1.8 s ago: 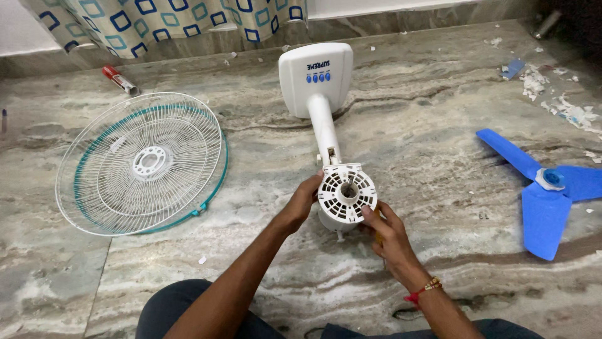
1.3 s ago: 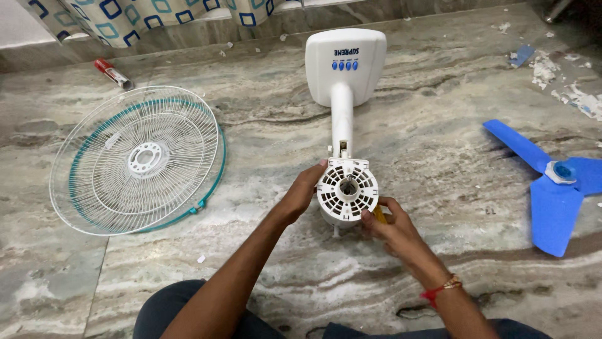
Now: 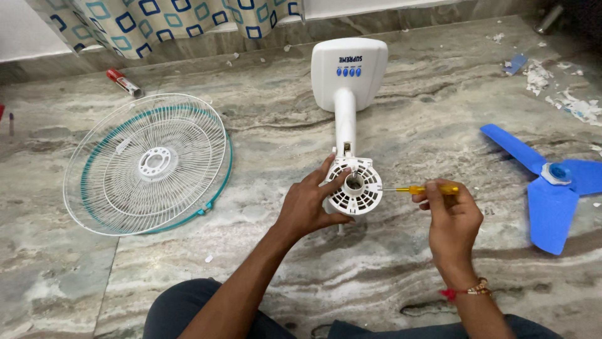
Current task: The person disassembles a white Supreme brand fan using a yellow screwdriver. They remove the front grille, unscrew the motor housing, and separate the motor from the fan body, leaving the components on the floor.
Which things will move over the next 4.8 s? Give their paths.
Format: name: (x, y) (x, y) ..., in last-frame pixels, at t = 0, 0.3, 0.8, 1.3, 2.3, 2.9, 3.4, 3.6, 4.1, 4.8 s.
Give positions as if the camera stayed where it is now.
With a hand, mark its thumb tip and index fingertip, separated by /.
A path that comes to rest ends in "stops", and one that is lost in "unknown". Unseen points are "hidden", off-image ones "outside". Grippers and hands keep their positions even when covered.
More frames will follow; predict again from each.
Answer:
yellow screwdriver: (420, 189) (421, 185) (409, 190) (397, 197) (387, 191) (393, 201) (393, 199) (391, 199) (402, 194) (381, 197)
left hand: (350, 226)/(349, 172) (353, 219)/(347, 164) (355, 219)/(348, 162) (354, 217)/(349, 162) (353, 218)/(350, 162) (352, 214)/(348, 165) (348, 210)/(349, 166) (350, 208)/(350, 167) (348, 208)/(347, 166) (354, 211)/(349, 163)
right hand: (432, 184)/(431, 181) (438, 181)/(429, 180) (412, 190)/(414, 184) (401, 195)/(403, 189) (385, 189)/(389, 188) (400, 191)/(397, 200) (401, 190)/(397, 199) (399, 190)/(397, 198) (410, 184)/(407, 186) (348, 217)/(380, 154)

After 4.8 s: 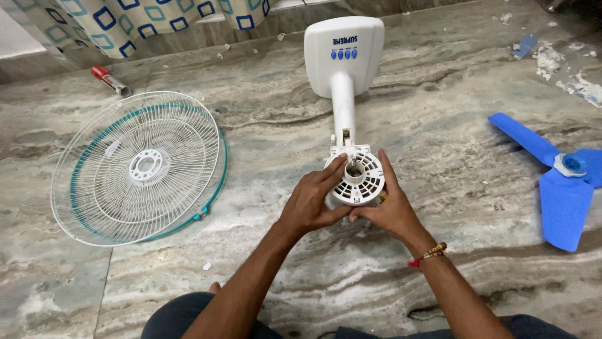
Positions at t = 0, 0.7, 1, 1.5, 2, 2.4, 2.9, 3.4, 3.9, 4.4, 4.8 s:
left hand: (355, 211)/(348, 161) (353, 208)/(348, 162) (356, 215)/(350, 162) (346, 219)/(341, 144) (347, 215)/(346, 154) (347, 212)/(344, 152) (351, 208)/(344, 151) (352, 212)/(345, 147) (351, 219)/(330, 144) (358, 213)/(337, 150) (359, 212)/(338, 147)
right hand: (348, 217)/(381, 150) (350, 207)/(372, 156) (349, 213)/(374, 154) (348, 210)/(372, 155) (346, 208)/(369, 159) (347, 206)/(368, 162) (348, 203)/(367, 165) (349, 206)/(372, 160) (348, 208)/(374, 160) (351, 208)/(370, 167) (349, 208)/(368, 168)

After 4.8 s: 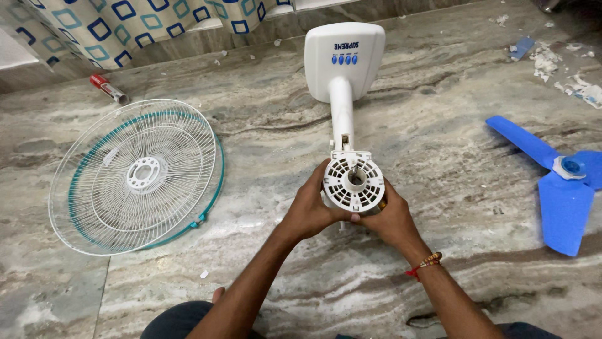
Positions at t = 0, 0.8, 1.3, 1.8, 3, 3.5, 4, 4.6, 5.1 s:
white Supreme fan body: (342, 120) (343, 120) (344, 120) (352, 123) (375, 139) (373, 146) (366, 149) stops
yellow screwdriver: (382, 204) (380, 204) (381, 203) (374, 213) (375, 221) (351, 238) (377, 210) (383, 174) (362, 189)
left hand: (359, 220)/(338, 157) (356, 217)/(335, 157) (356, 217)/(335, 158) (345, 221)/(334, 159) (344, 227)/(317, 167) (308, 218)/(303, 158) (311, 227)/(278, 154) (321, 229)/(294, 156) (328, 226)/(295, 158)
right hand: (349, 217)/(368, 176) (347, 214)/(369, 174) (345, 215)/(369, 172) (339, 216)/(367, 177) (354, 227)/(361, 197) (325, 245)/(343, 192) (374, 192)/(366, 196) (393, 168)/(389, 162) (363, 186)/(368, 178)

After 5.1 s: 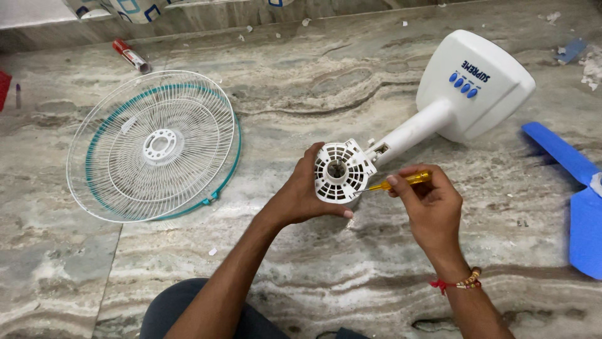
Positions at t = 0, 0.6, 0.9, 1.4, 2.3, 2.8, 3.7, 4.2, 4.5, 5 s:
yellow screwdriver: (393, 183) (385, 181) (392, 179) (394, 181) (394, 180) (398, 180) (428, 164) (416, 167) (412, 162) (409, 157)
left hand: (351, 218)/(320, 141) (354, 214)/(323, 142) (353, 209)/(322, 141) (355, 206)/(322, 143) (354, 204)/(327, 145) (352, 204)/(329, 147) (365, 216)/(324, 138) (371, 212)/(331, 135) (362, 200)/(333, 140) (360, 200)/(337, 144)
right hand: (394, 179)/(401, 171) (377, 184)/(385, 176) (398, 173)/(397, 171) (400, 172)/(398, 174) (400, 172)/(399, 172) (406, 170)/(404, 168) (437, 160)/(440, 156) (415, 164)/(421, 156) (410, 162)/(418, 156) (404, 158)/(413, 152)

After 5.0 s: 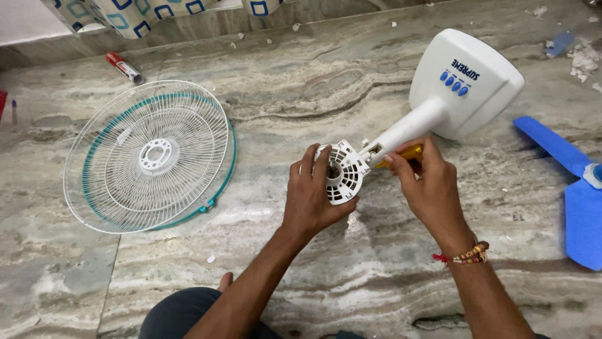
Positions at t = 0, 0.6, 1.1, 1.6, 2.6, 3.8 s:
yellow screwdriver: (397, 158) (403, 162) (404, 165) (405, 166) (436, 170) (436, 174)
left hand: (352, 203)/(326, 148) (350, 202)/(329, 149) (350, 202)/(328, 150) (349, 202)/(329, 151) (350, 202)/(325, 158) (355, 214)/(311, 138)
right hand: (392, 159)/(401, 153) (409, 152)/(411, 155) (409, 155)/(412, 156) (415, 156)/(415, 157) (446, 152)/(449, 156) (455, 164)/(453, 164)

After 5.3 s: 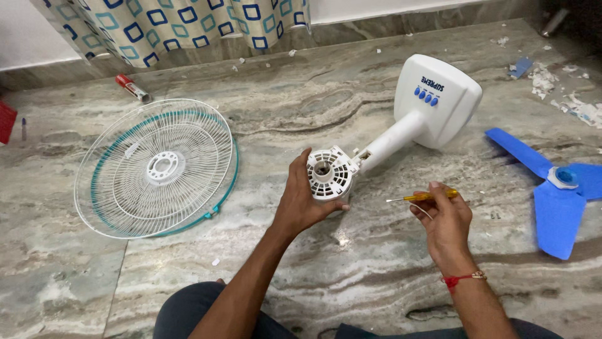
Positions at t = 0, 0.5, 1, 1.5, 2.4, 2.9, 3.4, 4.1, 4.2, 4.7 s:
white Supreme fan body: (382, 145) (385, 144) (384, 146) (381, 145) (384, 142) (388, 141) (396, 142) stops
yellow screwdriver: (422, 197) (417, 207) (427, 222) (434, 232) stops
left hand: (348, 210)/(306, 150) (344, 218)/(307, 147) (331, 226)/(292, 146) (307, 211)/(304, 173) (323, 218)/(316, 178) (346, 226)/(328, 192) (341, 236)/(325, 181) (369, 218)/(330, 159) (367, 218)/(332, 161) (366, 223)/(335, 161)
right hand: (436, 185)/(433, 186) (407, 217)/(424, 189) (423, 234)/(436, 221) (371, 223)/(378, 193) (337, 234)/(360, 185) (352, 232)/(370, 188) (377, 244)/(388, 197) (372, 216)/(383, 180) (383, 205)/(390, 173) (378, 200)/(390, 173)

